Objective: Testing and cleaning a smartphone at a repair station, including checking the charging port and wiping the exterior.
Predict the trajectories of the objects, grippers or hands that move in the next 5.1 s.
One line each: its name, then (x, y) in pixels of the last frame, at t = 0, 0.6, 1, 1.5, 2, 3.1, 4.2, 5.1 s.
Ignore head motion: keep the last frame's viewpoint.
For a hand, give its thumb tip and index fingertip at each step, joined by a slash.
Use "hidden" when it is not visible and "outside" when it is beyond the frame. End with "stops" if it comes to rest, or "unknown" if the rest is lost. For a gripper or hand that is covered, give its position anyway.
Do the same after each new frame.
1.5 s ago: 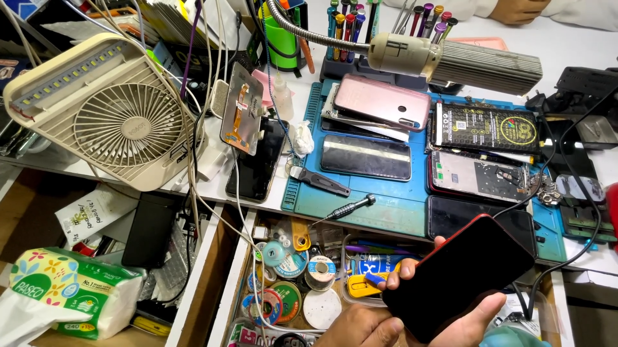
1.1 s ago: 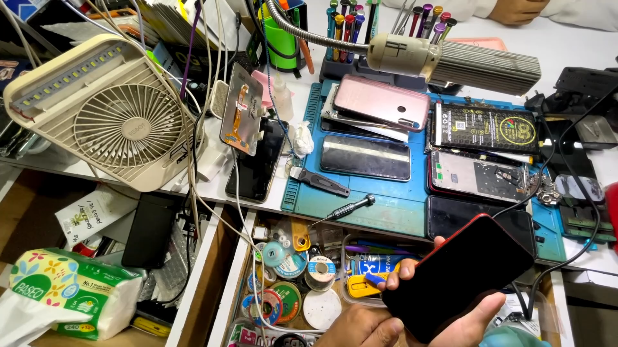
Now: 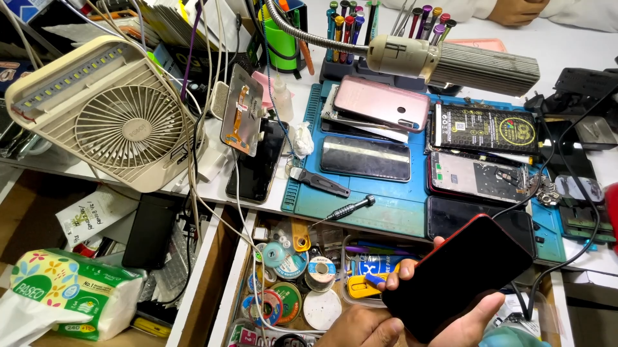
red smartphone: (458, 278) (458, 277) (458, 277) (458, 278) (458, 278) (458, 278) (425, 280) (424, 283)
left hand: (399, 323)/(390, 333) (399, 322)/(389, 334) (400, 322)/(388, 335) (400, 322)/(389, 334) (400, 323)/(390, 336) (400, 323)/(389, 336) (384, 295)/(406, 290) (385, 293)/(403, 292)
right hand: (500, 297)/(436, 244) (500, 297)/(434, 243) (500, 297)/(435, 244) (500, 297)/(435, 245) (500, 297)/(436, 244) (501, 297)/(436, 245) (450, 292)/(458, 223) (453, 285)/(458, 225)

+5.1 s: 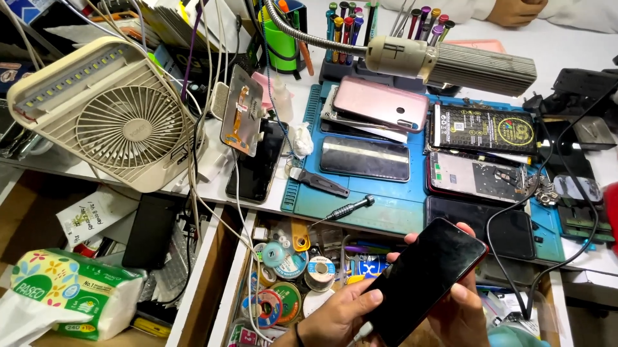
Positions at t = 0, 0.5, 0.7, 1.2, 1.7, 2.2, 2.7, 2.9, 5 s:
red smartphone: (423, 281) (423, 282) (423, 281) (423, 281) (424, 280) (424, 281) (424, 281) (424, 281) outside
left hand: (383, 292)/(401, 291) (383, 293)/(404, 280) (383, 293)/(404, 281) (383, 292)/(403, 281) (383, 292)/(401, 291) (383, 292)/(404, 283) (382, 293)/(402, 286) (383, 293)/(402, 287) outside
right hand: (451, 283)/(456, 224) (451, 284)/(458, 225) (452, 285)/(459, 227) (452, 285)/(459, 226) (450, 284)/(457, 226) (454, 284)/(459, 226) (454, 284)/(459, 227) (454, 284)/(460, 226) (599, 343)/outside

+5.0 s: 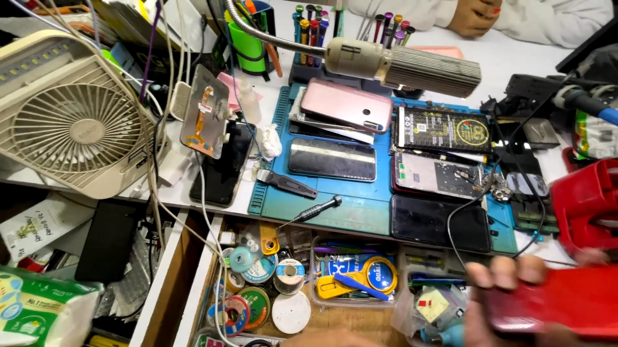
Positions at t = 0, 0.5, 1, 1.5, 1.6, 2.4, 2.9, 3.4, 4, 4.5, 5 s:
red smartphone: (558, 303) (373, 253) (371, 251) (345, 261) (348, 263) (354, 264) (350, 262) (351, 262) (367, 267) (374, 272) (373, 275)
SIM ejector pin on blue cord: (241, 114) (241, 114) (241, 114) (241, 114) (241, 114) (241, 114) (239, 102) (239, 93) (313, 167) (313, 162) (312, 161)
left hand: outside (350, 306)/(357, 278) (344, 312)/(363, 272) (343, 300)/(343, 254) (346, 303)/(347, 256) (331, 270)/(336, 243) (273, 165)/(264, 162) (265, 170)/(264, 163) (329, 254)/(332, 247) (328, 269)/(336, 259) (327, 261)/(337, 252)
right hand: (540, 331)/(580, 263) (355, 289)/(376, 240) (359, 274)/(372, 239) (346, 286)/(357, 248) (348, 285)/(355, 250) (350, 280)/(358, 246) (347, 279)/(354, 251) (350, 278)/(359, 247) (369, 285)/(348, 249) (380, 299)/(355, 249) (381, 300)/(352, 249)

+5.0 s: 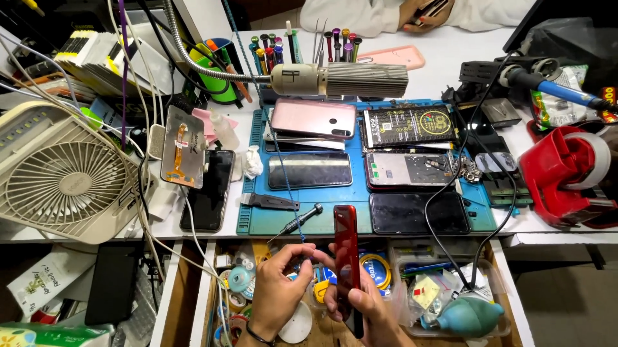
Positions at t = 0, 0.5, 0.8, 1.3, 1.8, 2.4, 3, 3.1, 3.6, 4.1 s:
red smartphone: (348, 267) (342, 272) (343, 273) (332, 277) (347, 271) (346, 268) (351, 266) (350, 266) (347, 255) (342, 262)
SIM ejector pin on blue cord: (283, 172) (270, 177) (275, 178) (273, 179) (263, 175) (265, 174) (271, 178) (277, 173) (262, 168) (283, 166)
left hand: (308, 262)/(316, 253) (309, 257)/(305, 254) (311, 256)/(306, 257) (311, 254)/(295, 262) (317, 262)/(317, 261) (314, 259)/(316, 258) (314, 261)/(317, 258) (314, 261)/(317, 257) (293, 252)/(295, 252) (323, 225)/(325, 226)
right hand: (352, 288)/(329, 247) (344, 297)/(318, 252) (349, 300)/(320, 253) (341, 306)/(309, 257) (364, 290)/(320, 259) (363, 289)/(319, 258) (367, 285)/(321, 256) (367, 286)/(322, 255) (351, 278)/(333, 243) (339, 279)/(343, 249)

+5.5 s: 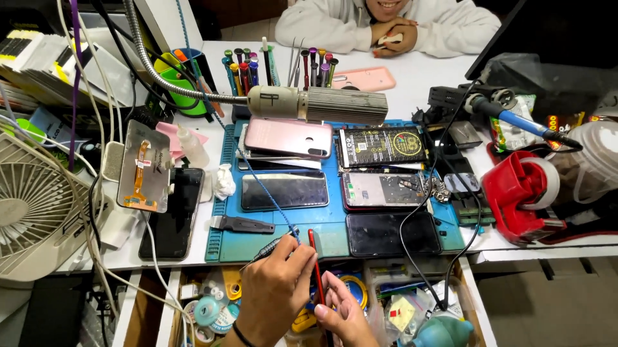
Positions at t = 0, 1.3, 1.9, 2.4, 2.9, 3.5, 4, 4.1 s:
red smartphone: (319, 280) (327, 275) (329, 268) (333, 266) (336, 265) (337, 262) stops
SIM ejector pin on blue cord: (253, 173) (178, 194) stops
left hand: (313, 255)/(308, 263) (305, 252)/(309, 258) (294, 257)/(298, 259) (298, 248)/(305, 258) (301, 247)/(306, 256) (294, 246)/(302, 256) stops
right hand: (319, 305)/(325, 274) (309, 306)/(344, 255) (313, 302)/(354, 249) (319, 301)/(359, 248) (321, 298)/(360, 247) (324, 296)/(361, 245) stops

